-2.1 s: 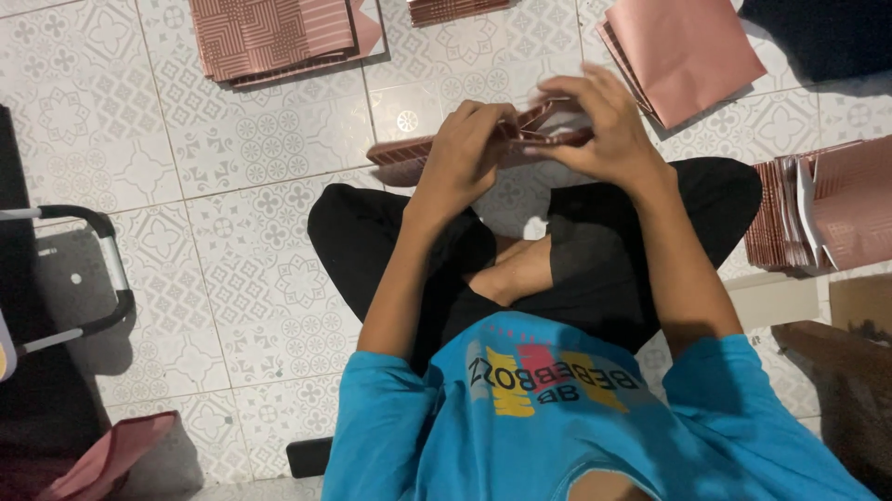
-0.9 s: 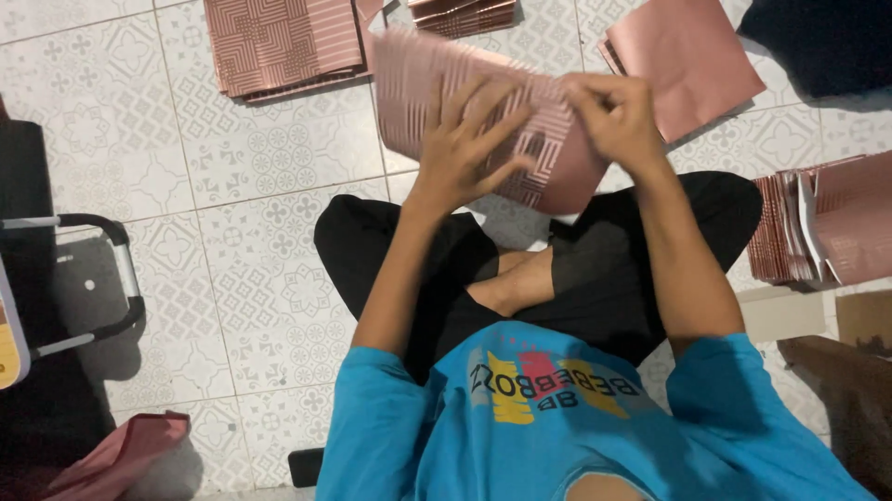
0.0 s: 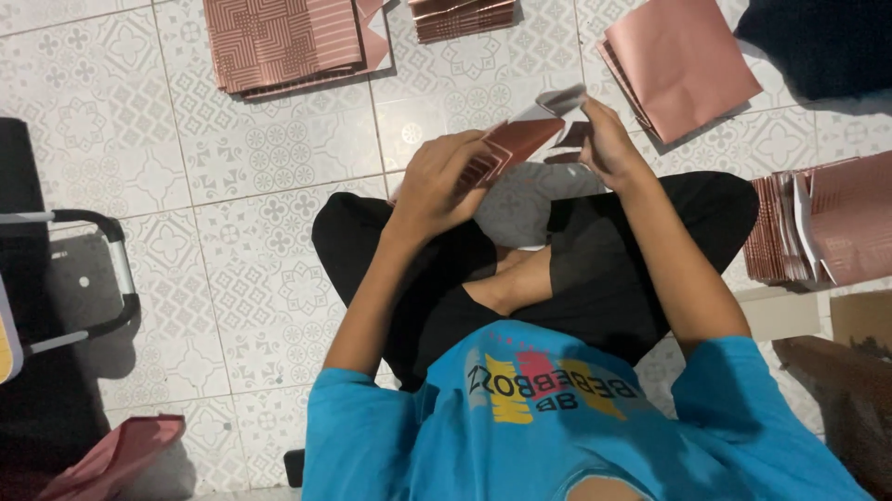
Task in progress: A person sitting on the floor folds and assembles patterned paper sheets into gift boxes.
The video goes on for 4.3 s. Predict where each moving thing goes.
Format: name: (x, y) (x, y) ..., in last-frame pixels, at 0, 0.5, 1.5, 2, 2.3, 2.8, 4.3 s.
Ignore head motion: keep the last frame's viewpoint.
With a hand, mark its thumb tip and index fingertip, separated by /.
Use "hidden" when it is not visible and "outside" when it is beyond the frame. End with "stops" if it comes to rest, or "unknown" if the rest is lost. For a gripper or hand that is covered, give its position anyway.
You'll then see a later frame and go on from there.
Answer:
rose-gold patterned paper gift bag: (495, 150) (524, 108) (522, 116) (523, 123) (525, 119) (527, 104) (530, 93)
left hand: (494, 179)/(492, 144) (527, 192)/(517, 138) (483, 137)/(492, 137) (472, 139)/(479, 140) (485, 137)/(507, 121) (514, 161)/(519, 134) (514, 160)/(517, 152)
right hand: (578, 92)/(556, 91) (540, 128)/(557, 86) (531, 154)/(523, 132) (561, 156)/(550, 130) (563, 144)/(547, 110) (566, 132)/(560, 122) (530, 156)/(527, 153)

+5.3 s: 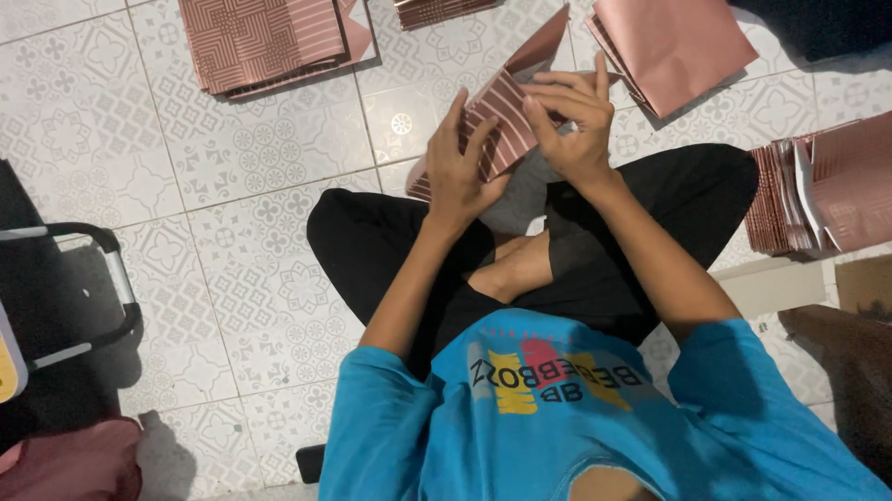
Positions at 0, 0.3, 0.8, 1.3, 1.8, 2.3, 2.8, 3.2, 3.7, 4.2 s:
rose-gold patterned paper gift bag: (488, 122) (465, 119) (475, 129) (475, 135) (474, 136) (482, 154) (474, 163) (481, 176) (468, 156) (502, 62)
left hand: (512, 167)/(495, 117) (496, 166)/(489, 111) (512, 163)/(488, 113) (500, 165)/(486, 114) (499, 167)/(488, 112) (495, 153)/(495, 122) (499, 148)/(505, 107) (511, 139)/(497, 141) (498, 120)/(500, 109) (472, 134)/(421, 113)
right hand: (524, 102)/(520, 98) (538, 115)/(537, 105) (525, 122)/(524, 111) (520, 133)/(517, 123) (517, 139)/(514, 127) (516, 145)/(511, 108) (522, 146)/(518, 124) (534, 127)/(524, 114) (520, 127)/(518, 114) (568, 77)/(575, 79)

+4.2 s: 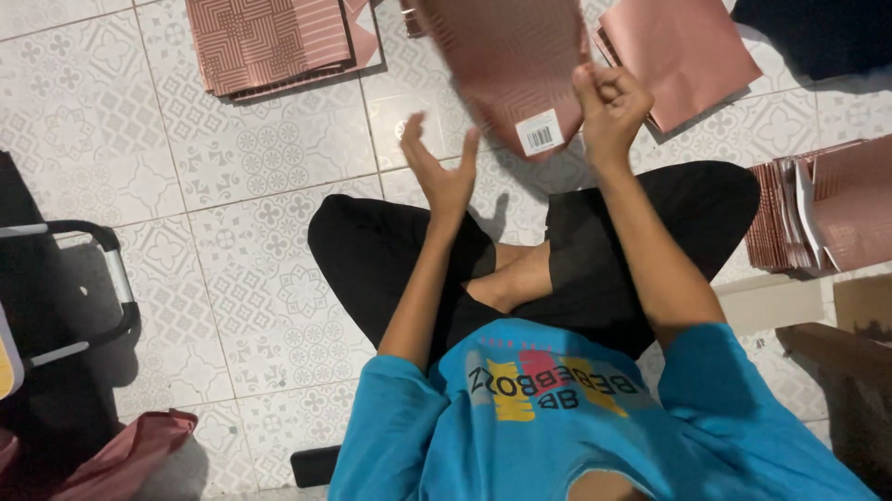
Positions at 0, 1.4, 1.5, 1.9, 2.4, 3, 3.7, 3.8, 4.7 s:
rose-gold patterned paper gift bag: (509, 63) (479, 99) (479, 97) (480, 104) (483, 109) (490, 115) stops
left hand: (478, 134)/(427, 113) (453, 151)/(437, 134) (453, 150)/(434, 130) (470, 160)/(474, 152) (447, 197)/(454, 159) (457, 153)/(450, 136) (470, 147)/(471, 114) (471, 152)/(469, 118) (488, 152)/(479, 155)
right hand: (575, 78)/(582, 80) (528, 131)/(541, 112) (524, 134)/(536, 115) (521, 163)/(499, 144) (514, 191)/(511, 153) (540, 132)/(534, 112) (515, 147)/(510, 126) (514, 145)/(511, 120) (519, 134)/(514, 106)

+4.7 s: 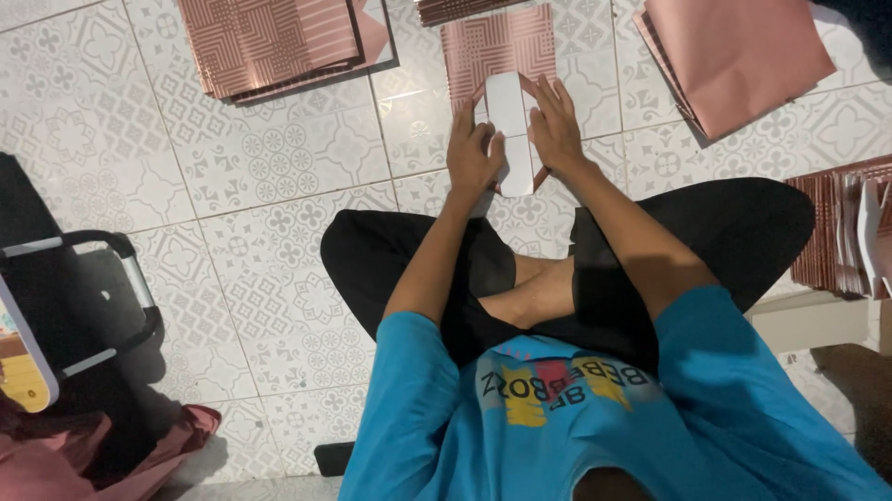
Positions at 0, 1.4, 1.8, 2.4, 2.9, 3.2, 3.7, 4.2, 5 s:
left hand: (500, 139)/(490, 141) (490, 177)/(486, 143) (494, 163)/(486, 136) (480, 168)/(488, 136) (473, 130)/(473, 122) (478, 134)/(471, 130) (492, 147)/(476, 136) (480, 136)/(476, 128) (484, 137)/(467, 131)
right hand: (535, 116)/(530, 84) (530, 160)/(518, 133) (489, 175)/(480, 140) (547, 159)/(549, 112) (550, 110)/(549, 102) (548, 121)/(548, 107) (525, 148)/(538, 106) (489, 171)/(480, 133) (539, 145)/(539, 115)

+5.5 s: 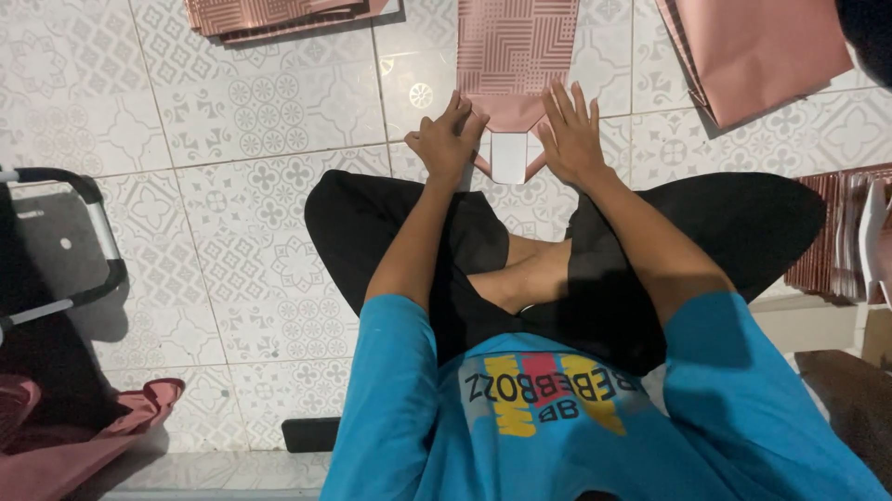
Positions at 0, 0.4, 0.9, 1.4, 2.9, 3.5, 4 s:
left hand: (486, 117)/(468, 104) (479, 122)/(468, 116) (487, 121)/(486, 106) (486, 119)/(481, 106) (497, 170)/(490, 134) (495, 140)/(486, 124) (493, 139)/(498, 111)
right hand: (541, 125)/(544, 89) (544, 105)/(545, 92) (521, 109)/(522, 98) (515, 118)/(493, 99) (544, 179)/(539, 122) (549, 138)/(549, 127) (521, 140)/(519, 116)

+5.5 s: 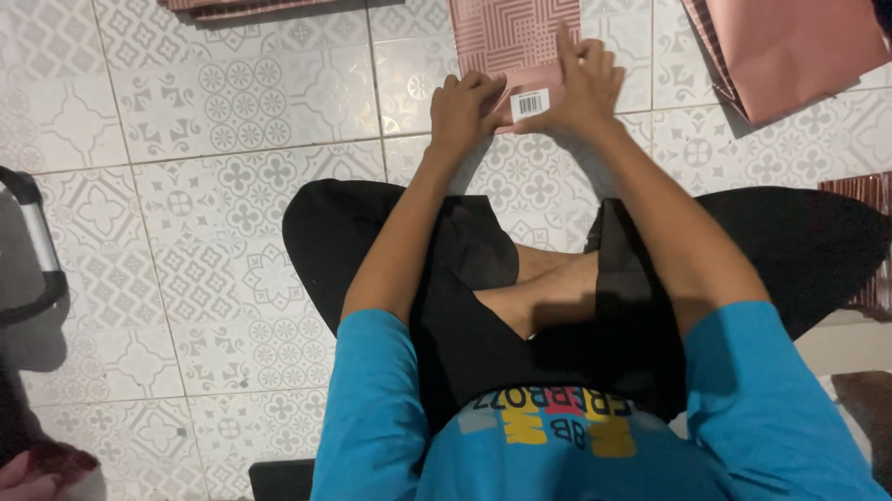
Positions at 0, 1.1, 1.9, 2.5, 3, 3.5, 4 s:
rose-gold patterned paper gift bag: (519, 49) (518, 34) (515, 30) (503, 16) (502, 17) (498, 12) (517, 18)
left hand: (504, 122)/(502, 80) (489, 112)/(486, 100) (484, 120)/(489, 93) (502, 97)/(499, 86) (519, 104)/(540, 79) (511, 105)/(526, 87) (518, 87)/(504, 77)
right hand: (511, 131)/(561, 16) (538, 93)/(534, 87) (513, 115)/(497, 86) (551, 95)/(544, 69) (551, 74)/(554, 40) (536, 57)/(577, 20) (549, 61)/(585, 12)

